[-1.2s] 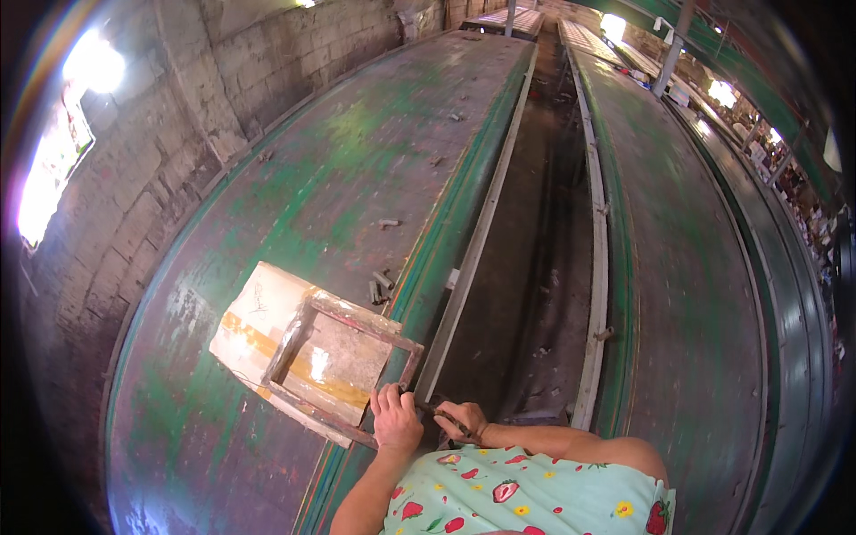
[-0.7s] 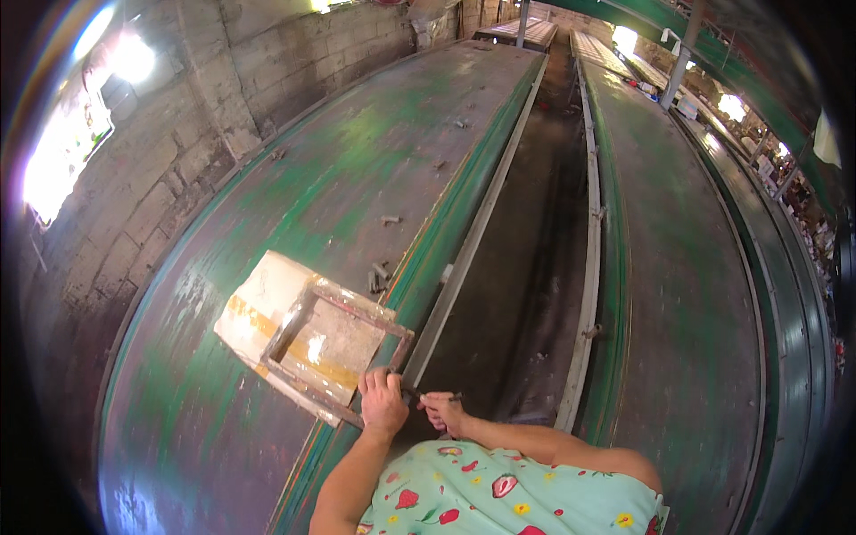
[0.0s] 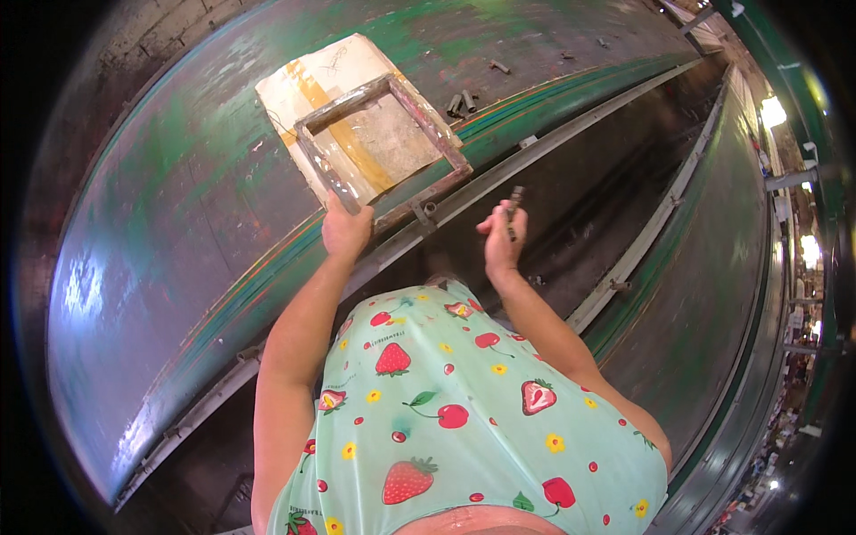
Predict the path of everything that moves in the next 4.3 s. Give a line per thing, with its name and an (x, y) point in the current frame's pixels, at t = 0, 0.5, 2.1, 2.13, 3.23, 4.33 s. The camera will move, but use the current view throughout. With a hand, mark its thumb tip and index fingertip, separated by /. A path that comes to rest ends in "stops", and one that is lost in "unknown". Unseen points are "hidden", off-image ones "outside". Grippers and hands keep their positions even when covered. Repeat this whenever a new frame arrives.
wooden screen frame with taped white backing: (368, 134) (370, 129) (473, 73) (482, 72) (516, 64) (516, 68)
slim dark hand tool: (512, 213) (519, 181) (555, 55) (561, 54) (587, 58) (587, 58)
small gray metal fitting: hidden hidden hidden hidden (554, 66) (568, 127)
left hand: (365, 206)/(330, 191) (352, 220)/(316, 207) (448, 152)/(419, 138) (461, 147)/(432, 132) (513, 131)/(477, 114) (485, 145)/(470, 127)
right hand: (496, 208)/(494, 207) (496, 184)/(488, 168) (537, 61)/(535, 55) (543, 58)/(541, 53) (557, 65)/(553, 64) (571, 132)/(569, 120)

